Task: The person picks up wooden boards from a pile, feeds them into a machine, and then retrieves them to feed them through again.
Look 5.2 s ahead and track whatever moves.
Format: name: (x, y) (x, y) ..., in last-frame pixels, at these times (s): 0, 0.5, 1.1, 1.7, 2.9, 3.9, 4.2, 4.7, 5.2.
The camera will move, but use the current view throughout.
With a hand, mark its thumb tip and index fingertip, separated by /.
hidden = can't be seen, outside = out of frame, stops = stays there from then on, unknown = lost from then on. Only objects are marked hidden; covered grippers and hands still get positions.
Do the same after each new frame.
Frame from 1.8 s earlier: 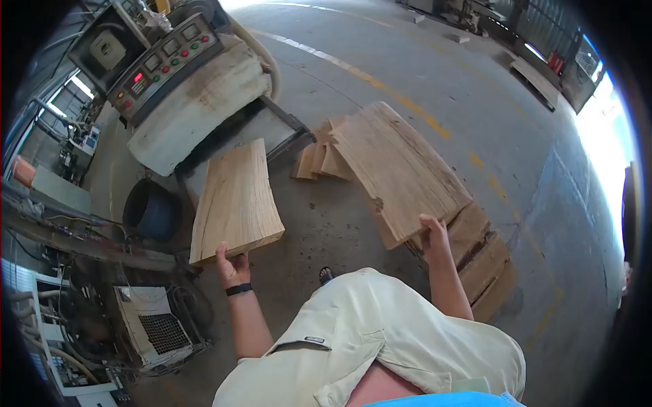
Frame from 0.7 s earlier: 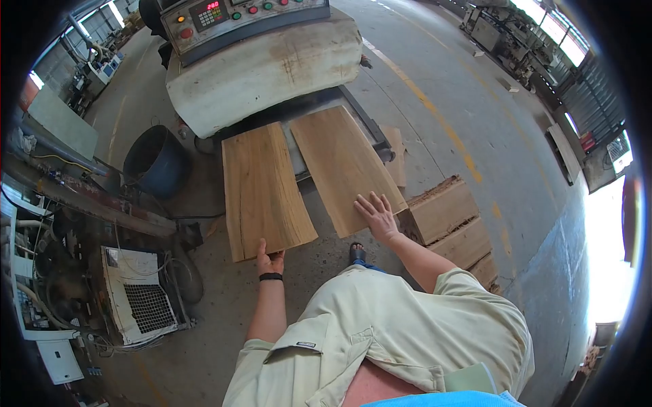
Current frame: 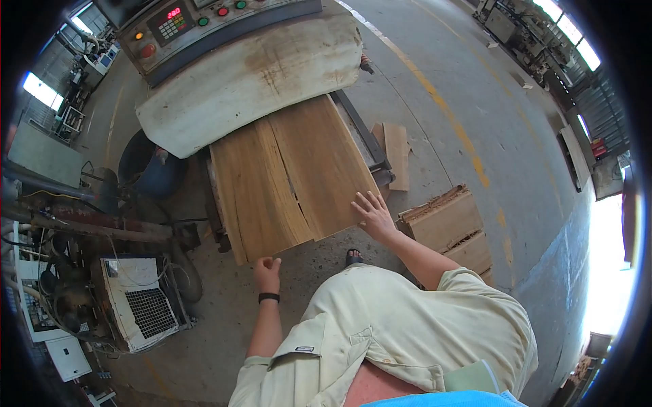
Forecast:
wooden board with a dark crack: (255, 191) (254, 179) (244, 159) (241, 150) (239, 138) hidden hidden hidden hidden
wide smooth wooden board: (324, 165) (317, 157) (304, 136) (301, 128) (297, 116) (304, 113) (304, 113) (304, 113) hidden
left hand: (280, 263)/(267, 256) (271, 244)/(263, 223) (257, 197)/(248, 181) (250, 181)/(242, 165) (238, 154)/(239, 156) (343, 225)/(348, 221) (331, 269)/(333, 263) (364, 262)/(365, 258) (411, 230)/(409, 224)
right hand: (361, 226)/(353, 203) (357, 207)/(347, 187) (335, 162)/(325, 143) (325, 143)/(316, 128) (307, 121)/(305, 104) (369, 318)/(374, 315) (356, 369)/(359, 369) (386, 345)/(389, 344) (424, 310)/(423, 311)

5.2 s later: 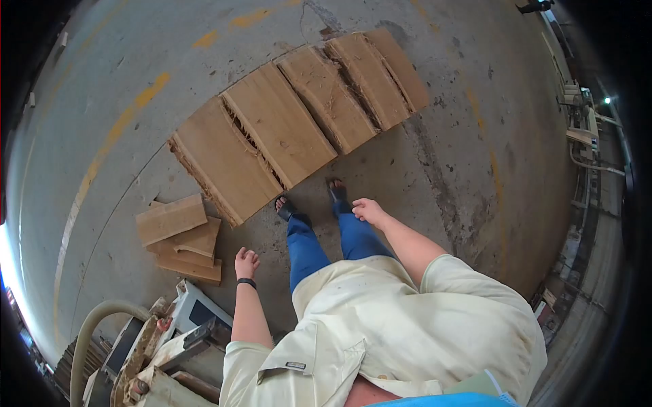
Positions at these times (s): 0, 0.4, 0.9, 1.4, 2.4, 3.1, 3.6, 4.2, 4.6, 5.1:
wooden board with a notched wavy edge: (224, 161) (224, 161) (226, 157) (218, 159) (220, 165) (204, 172) (223, 212) (264, 304) outside outside
wide wooden board with a knot: (279, 124) (279, 124) (279, 124) (274, 121) (283, 134) (283, 122) (298, 141) (343, 149) (328, 181) (251, 338)
left hand: (252, 252)/(244, 247) (246, 219)/(251, 225) (241, 206)/(251, 210) (226, 210)/(209, 222) (247, 212)/(252, 213) (211, 222)/(211, 216) (241, 257)/(231, 252) (299, 351)/(284, 340) outside outside
right hand: (353, 211)/(353, 204) (349, 158)/(351, 161) (354, 132)/(355, 140) (323, 142)/(333, 126) (316, 168)/(317, 174) (327, 150)/(324, 144) (370, 184)/(362, 159) (388, 174)/(383, 163) (380, 193)/(374, 182) (347, 365)/(329, 356)

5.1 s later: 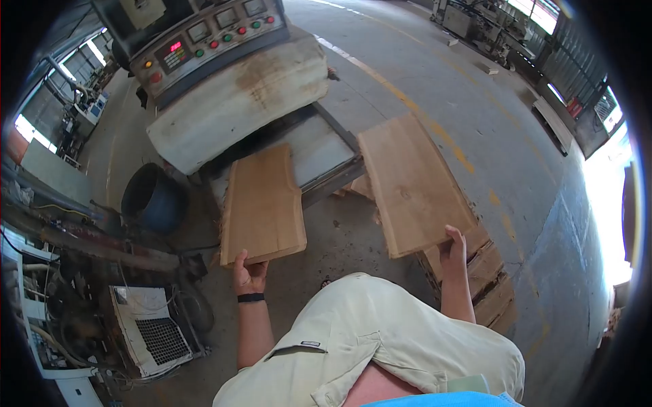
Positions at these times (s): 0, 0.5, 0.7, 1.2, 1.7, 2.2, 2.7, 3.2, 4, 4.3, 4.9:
wooden board with a notched wavy edge: (263, 205) (250, 197) (257, 187) (263, 177) (260, 168) (254, 150) (255, 144) (252, 140) (228, 148) hidden hidden
wide wooden board with a knot: (415, 184) (338, 182) (337, 175) (347, 165) (356, 168) (354, 168) (353, 172) (344, 194) (285, 177) (285, 171) (280, 165)
left hand: (247, 252)/(246, 242) (254, 248)/(254, 241) (266, 237)/(266, 231) (285, 243)/(273, 238) (278, 216)/(271, 200) (262, 181)/(256, 167) (259, 167)/(254, 154) (252, 156)/(247, 146) (310, 241)/(302, 215) (302, 229)/(298, 207) (292, 210)/(288, 191)
right hand: (449, 228)/(448, 220) (382, 214)/(378, 210) (376, 206)/(374, 204) (393, 191)/(391, 189) (404, 195)/(401, 193) (401, 195)/(402, 193) (401, 196)/(402, 197) (393, 220)/(396, 220) (318, 216)/(317, 220) (331, 221)/(330, 226) (372, 255)/(364, 260)

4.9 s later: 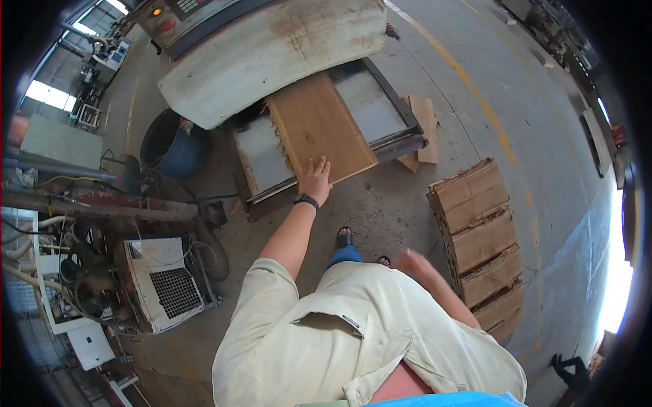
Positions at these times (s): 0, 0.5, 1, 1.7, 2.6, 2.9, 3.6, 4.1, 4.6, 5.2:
wide wooden board with a knot: (320, 130) (325, 126) (324, 125) (321, 116) (313, 119) (314, 120) (310, 127) (308, 124) (307, 121) (303, 111)
left hand: (328, 185)/(326, 162) (329, 178)/(328, 155) (328, 177)/(326, 154) (334, 173)/(332, 150) (325, 172)/(325, 155) (329, 172)/(326, 154) (241, 171)/(230, 175) stops
right hand: (408, 251)/(398, 252) (558, 379)/(585, 314) (398, 186)/(398, 123) (348, 166)/(343, 142) (341, 165)/(333, 145) (341, 167)/(335, 145) (329, 165)/(337, 154) (325, 144)/(328, 141) (328, 135)/(329, 134) (321, 114)/(323, 114)

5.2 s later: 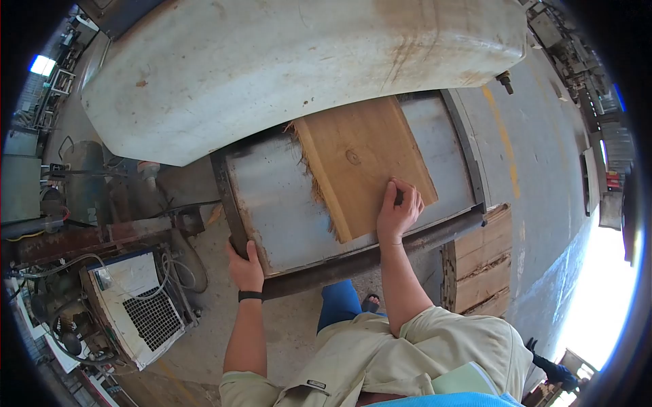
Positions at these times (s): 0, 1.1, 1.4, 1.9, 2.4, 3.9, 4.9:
wide wooden board with a knot: (362, 165) (386, 150) (389, 163) (389, 163) hidden hidden hidden
wavy wooden board with shaggy bark: (489, 307) (489, 307) (489, 307) (489, 307) (489, 307) (487, 311) (510, 332)
long wooden board with bark edges: (480, 344) (480, 344) (480, 344) (480, 344) (480, 344) (483, 345) (506, 362)
left hand: (251, 241)/(229, 237) (257, 248)/(229, 242) (259, 255)/(244, 247) (364, 319)/(361, 316) (430, 333)/(425, 326) (470, 317)/(462, 315) (506, 336)/(504, 330)
right hand: (393, 184)/(396, 184) (396, 162)/(394, 154) (463, 295)/(461, 289) (375, 401)/(373, 400) (396, 397)/(395, 395) (459, 364)/(455, 363) (484, 378)/(484, 377)

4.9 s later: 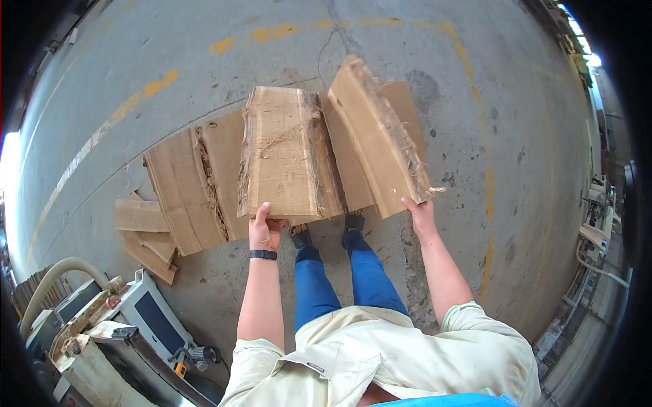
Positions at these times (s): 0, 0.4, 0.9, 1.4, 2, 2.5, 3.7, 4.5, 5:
wavy wooden board with shaggy bark: (285, 155) (263, 218) (254, 299) (258, 345) outside outside outside outside (167, 404)
long wooden board with bark edges: (380, 137) (386, 201) (391, 229) (399, 243) (246, 350) (185, 392) (157, 379) (166, 354) (162, 356)
left hand: (267, 204)/(265, 196) (250, 260)/(244, 249) (264, 334)/(252, 324) (259, 372)/(254, 364) outside outside outside outside (190, 399)/(172, 400)
right hand: (404, 200)/(407, 187) (405, 270)/(411, 255) (409, 287)/(415, 267) (415, 283)/(417, 267) (312, 401)/(303, 384) outside (171, 402)/(169, 393) (185, 393)/(181, 380) (181, 390)/(178, 378)

